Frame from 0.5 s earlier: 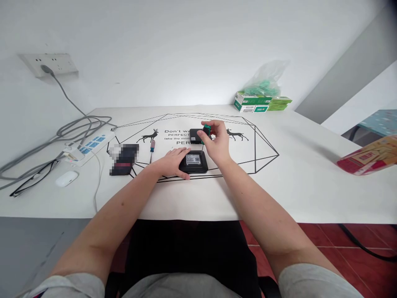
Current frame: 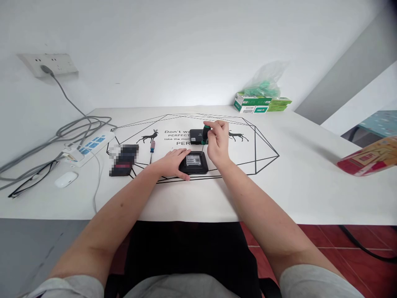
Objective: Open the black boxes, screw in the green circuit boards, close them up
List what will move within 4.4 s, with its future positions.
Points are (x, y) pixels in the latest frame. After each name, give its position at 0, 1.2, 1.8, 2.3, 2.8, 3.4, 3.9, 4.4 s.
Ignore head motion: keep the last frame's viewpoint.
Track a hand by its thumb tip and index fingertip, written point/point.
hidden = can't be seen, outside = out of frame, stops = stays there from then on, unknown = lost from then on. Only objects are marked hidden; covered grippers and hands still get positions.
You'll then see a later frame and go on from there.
green and black screwdriver: (205, 137) (205, 136) (207, 136) (207, 134) (205, 135) (221, 137) (223, 144) (226, 151)
small pink and blue screwdriver: (152, 150) (152, 150) (152, 150) (152, 150) (152, 150) (154, 145) (157, 141) (161, 141)
black box cover with label and metal plate: (194, 161) (194, 161) (194, 161) (194, 161) (194, 161) (194, 161) (194, 161) (186, 159)
black box shell: (194, 166) (194, 166) (194, 166) (194, 166) (194, 166) (194, 166) (194, 166) (186, 163)
left hand: (191, 181)/(190, 150) (191, 180)/(190, 150) (190, 180)/(190, 150) (192, 175)/(190, 150) (175, 149)/(176, 152) (158, 146)/(154, 143) (157, 131)/(157, 136) (161, 130)/(155, 134)
right hand: (212, 130)/(203, 124) (212, 133)/(204, 124) (203, 132)/(209, 123) (206, 128)/(216, 121) (206, 127)/(216, 122) (217, 139)/(220, 135) (198, 146)/(202, 139) (182, 175)/(177, 153)

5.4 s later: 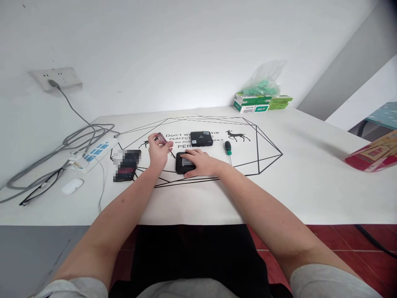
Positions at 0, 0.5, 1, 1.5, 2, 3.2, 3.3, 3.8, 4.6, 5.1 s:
small pink and blue screwdriver: (166, 146) (164, 144) (168, 144) (162, 147) (169, 143) (164, 147) (164, 147) (169, 150) (163, 155) (161, 149)
left hand: (172, 142)/(159, 135) (168, 138)/(156, 130) (172, 140)/(163, 126) (163, 143)/(152, 134) (171, 140)/(164, 127) (164, 144)/(155, 136) (166, 144)/(156, 136) (174, 148)/(166, 140) (165, 151)/(163, 144) (191, 178)/(190, 149)
right hand: (184, 178)/(180, 156) (184, 178)/(180, 156) (184, 177)/(180, 156) (184, 178)/(180, 156) (184, 178)/(180, 156) (186, 178)/(180, 156) (187, 179)/(180, 157) (191, 180)/(180, 158) (182, 174)/(179, 154) (192, 174)/(185, 159)

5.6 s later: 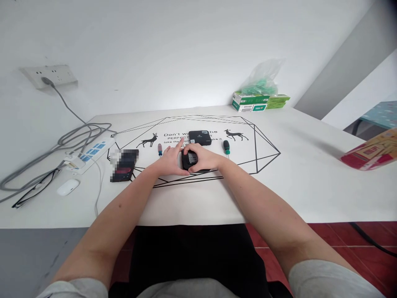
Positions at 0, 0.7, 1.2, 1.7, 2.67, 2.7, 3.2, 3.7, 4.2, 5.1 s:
black box cover with label and metal plate: (189, 160) (193, 159) (193, 171) (192, 177) stops
black box shell: (189, 163) (186, 157) (188, 156) (188, 155) (188, 157) (188, 157) (190, 158) (189, 159) (188, 155) (183, 156)
green circuit board: hidden (186, 155) (186, 155) (186, 155) (189, 158) (189, 158) (185, 158) (192, 150) (214, 150) (208, 156)
left hand: (190, 175)/(185, 139) (186, 166)/(183, 152) (183, 164)/(180, 151) (181, 163)/(180, 151) (181, 162)/(180, 152) (181, 162)/(180, 151) (176, 152)/(181, 150) (175, 146)/(182, 142) (184, 165)/(178, 161) (187, 173)/(184, 169)
right hand: (190, 171)/(186, 157) (195, 152)/(188, 144) (204, 180)/(199, 163) (201, 189)/(189, 168) (183, 157)/(180, 158) (183, 157)/(180, 158) (179, 152)/(179, 153) (194, 143)/(198, 146) (215, 143)/(215, 140) (212, 146)/(214, 144)

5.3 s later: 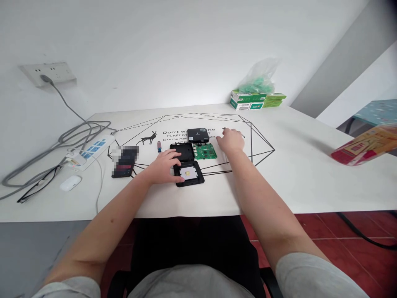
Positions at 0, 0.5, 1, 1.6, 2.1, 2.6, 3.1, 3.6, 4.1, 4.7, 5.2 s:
green and black screwdriver: hidden (211, 141) (178, 150) (166, 156) (166, 150) (162, 161) (168, 157) (179, 148) (176, 149) (171, 148) (172, 149)
left hand: (183, 180)/(179, 170) (184, 182)/(180, 173) (184, 182)/(185, 159) (185, 183)/(187, 159) (184, 183)/(186, 160) (183, 182)/(184, 159) stops
right hand: (218, 138)/(222, 135) (211, 136)/(216, 121) (182, 148)/(176, 130) (173, 146)/(171, 141) (181, 139)/(172, 139) (175, 142)/(174, 142) (178, 137)/(173, 139) (176, 146)/(181, 142) (184, 143)/(174, 136) (173, 149)/(177, 138) (187, 140)/(174, 138)

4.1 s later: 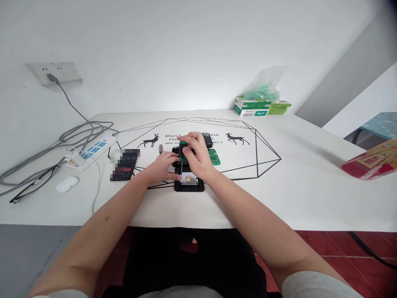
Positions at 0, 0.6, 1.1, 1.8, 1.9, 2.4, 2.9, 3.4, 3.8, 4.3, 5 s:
green and black screwdriver: (182, 156) (182, 157) (182, 156) (186, 155) (184, 154) (183, 155) (186, 152) (188, 151) (191, 149) (190, 149) (182, 158)
left hand: (183, 178)/(182, 163) (184, 185)/(186, 163) (181, 183)/(183, 163) (178, 170)/(174, 149) (178, 171)/(174, 152) (177, 169)/(177, 161) (179, 175)/(182, 173) (181, 171)/(180, 175) (185, 171)/(180, 175) (166, 148)/(169, 151) (179, 187)/(183, 175)
right hand: (186, 147)/(176, 139) (175, 153)/(180, 142) (190, 144)/(177, 142) (185, 147)/(182, 137) (187, 146)/(180, 138) (178, 148)/(183, 139) (182, 146)/(188, 133) (184, 143)/(191, 132) (188, 139)/(197, 130) (186, 140)/(195, 131) (175, 156)/(179, 144)

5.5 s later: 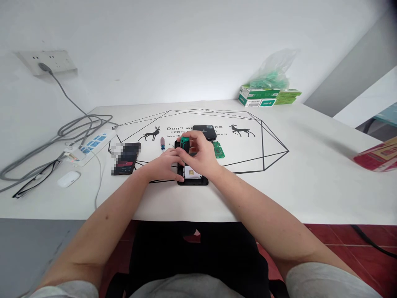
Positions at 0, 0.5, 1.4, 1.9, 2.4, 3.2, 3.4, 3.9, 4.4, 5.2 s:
right hand: (177, 150)/(181, 138) (181, 150)/(183, 144) (180, 150)/(190, 143) (187, 139)/(179, 144) (183, 148)/(185, 142) (181, 152)/(191, 143) (185, 145)/(183, 140) (186, 143)/(184, 142) (184, 145)/(178, 139) (186, 137)/(186, 129)

